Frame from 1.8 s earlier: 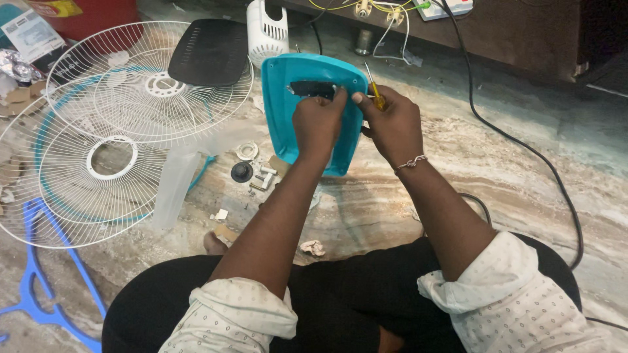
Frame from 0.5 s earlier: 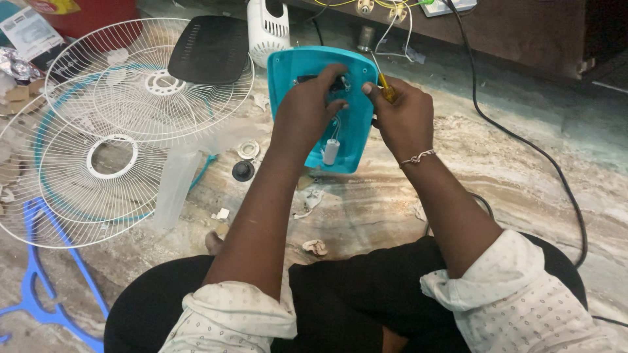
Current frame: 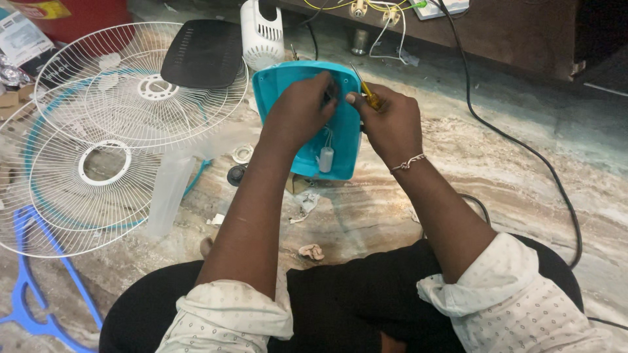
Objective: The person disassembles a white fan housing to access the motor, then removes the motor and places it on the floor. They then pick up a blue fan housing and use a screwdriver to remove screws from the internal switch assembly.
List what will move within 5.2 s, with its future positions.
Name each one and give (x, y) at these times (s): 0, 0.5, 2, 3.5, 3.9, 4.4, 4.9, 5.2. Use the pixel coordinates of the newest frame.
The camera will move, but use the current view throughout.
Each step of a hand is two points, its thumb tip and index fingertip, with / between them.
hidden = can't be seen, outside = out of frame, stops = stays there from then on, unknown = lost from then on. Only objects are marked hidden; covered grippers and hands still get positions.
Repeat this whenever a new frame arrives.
blue plastic fan base housing: (310, 120) (310, 119) (326, 119) (352, 111) (357, 111) (348, 115) (341, 118) (343, 128)
yellow-handled screwdriver: (367, 91) (367, 91) (377, 89) (420, 64) (425, 67) (410, 76) (397, 84) (380, 97)
left hand: (338, 102)/(331, 90) (338, 101)/(329, 91) (341, 101)/(332, 85) (351, 87)/(343, 101) (370, 94)/(379, 101) (355, 85)/(377, 89) (365, 80)/(351, 88) (357, 114)/(346, 91)
right hand: (348, 97)/(353, 90) (347, 93)/(357, 86) (344, 104)/(357, 69) (388, 80)/(388, 79) (395, 79)/(394, 82) (384, 84)/(385, 86) (376, 88)/(379, 84) (368, 101)/(370, 94)

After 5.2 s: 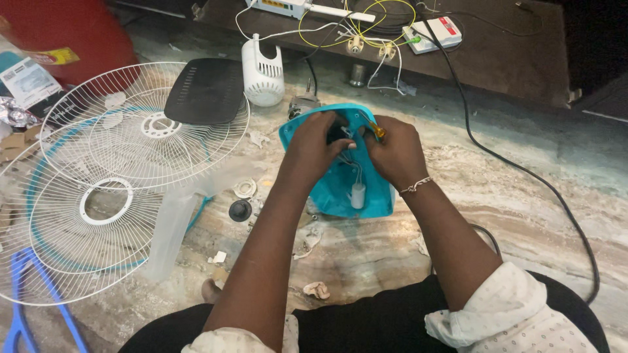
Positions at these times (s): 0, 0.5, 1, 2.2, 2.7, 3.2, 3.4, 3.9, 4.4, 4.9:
blue plastic fan base housing: (339, 159) (339, 159) (335, 155) (343, 145) (341, 145) (338, 147) (338, 148) (345, 150) (355, 160) (359, 164)
yellow-handled screwdriver: (375, 128) (371, 130) (370, 125) (391, 108) (386, 111) (381, 113) (379, 115) (381, 114) (375, 124) (372, 123)
left hand: (353, 145)/(342, 124) (353, 142)/(340, 129) (352, 139)/(343, 125) (334, 126)/(343, 129) (339, 118)/(341, 117) (345, 124)/(343, 118) (349, 127)/(347, 120) (351, 127)/(334, 113) (352, 140)/(339, 99) (354, 150)/(342, 118)
right hand: (363, 133)/(365, 125) (362, 135)/(361, 124) (360, 128)/(362, 123) (372, 114)/(376, 111) (368, 115)/(373, 113) (364, 118)/(369, 115) (363, 119)/(370, 117) (363, 122)/(368, 117) (363, 133)/(365, 127) (361, 137)/(360, 115)

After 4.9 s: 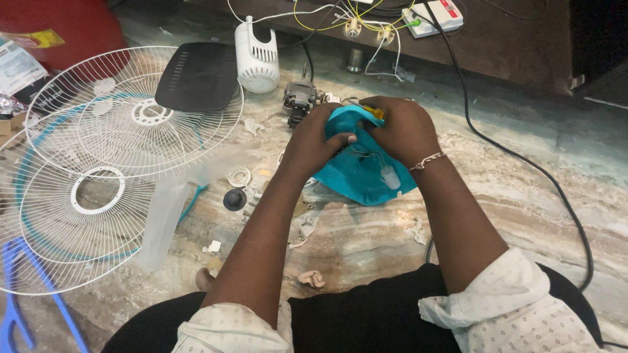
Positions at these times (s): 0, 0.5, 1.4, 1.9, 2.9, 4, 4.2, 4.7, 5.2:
blue plastic fan base housing: (359, 155) (349, 151) (350, 129) stops
yellow-handled screwdriver: (373, 112) (363, 114) (352, 133) (350, 140) (350, 139) (350, 136) (346, 137) (347, 144) (346, 139)
left hand: (353, 140)/(342, 106) (348, 136)/(332, 108) (329, 115)/(312, 96) (332, 121)/(318, 102) stops
right hand: (361, 127)/(360, 103) (358, 125)/(360, 97) (347, 145)/(361, 139) (350, 147)/(357, 144) (350, 139)/(352, 141) (351, 136)/(350, 150) (345, 136)/(345, 146) (349, 134)/(338, 150) (349, 133)/(342, 147)

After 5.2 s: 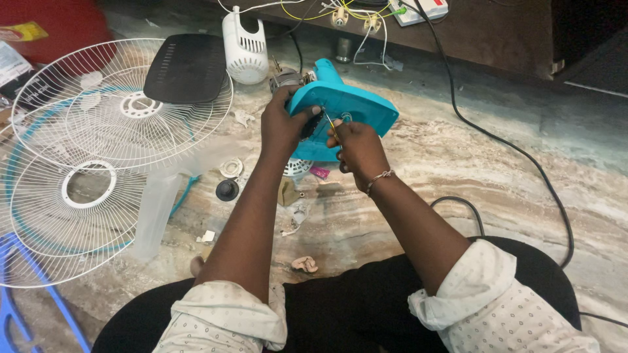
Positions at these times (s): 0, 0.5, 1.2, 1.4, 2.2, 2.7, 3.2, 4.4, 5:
yellow-handled screwdriver: (333, 127) (333, 127) (332, 128) (333, 135) (333, 122) (333, 123) (345, 140) (341, 121) (344, 121)
left hand: (317, 110)/(302, 92) (315, 111)/(301, 92) (316, 111)/(302, 93) (318, 112)/(304, 92) (315, 112)/(301, 91) (313, 113)/(302, 88) (315, 117)/(312, 86) (308, 120)/(308, 87) (308, 120)/(308, 88)
right hand: (335, 122)/(329, 136) (332, 126)/(332, 135) (331, 124)/(324, 138) (329, 127)/(328, 132) (333, 126)/(337, 132) (326, 127)/(332, 132) (337, 121)/(332, 129) (339, 120)/(338, 129) (338, 116)/(342, 119)

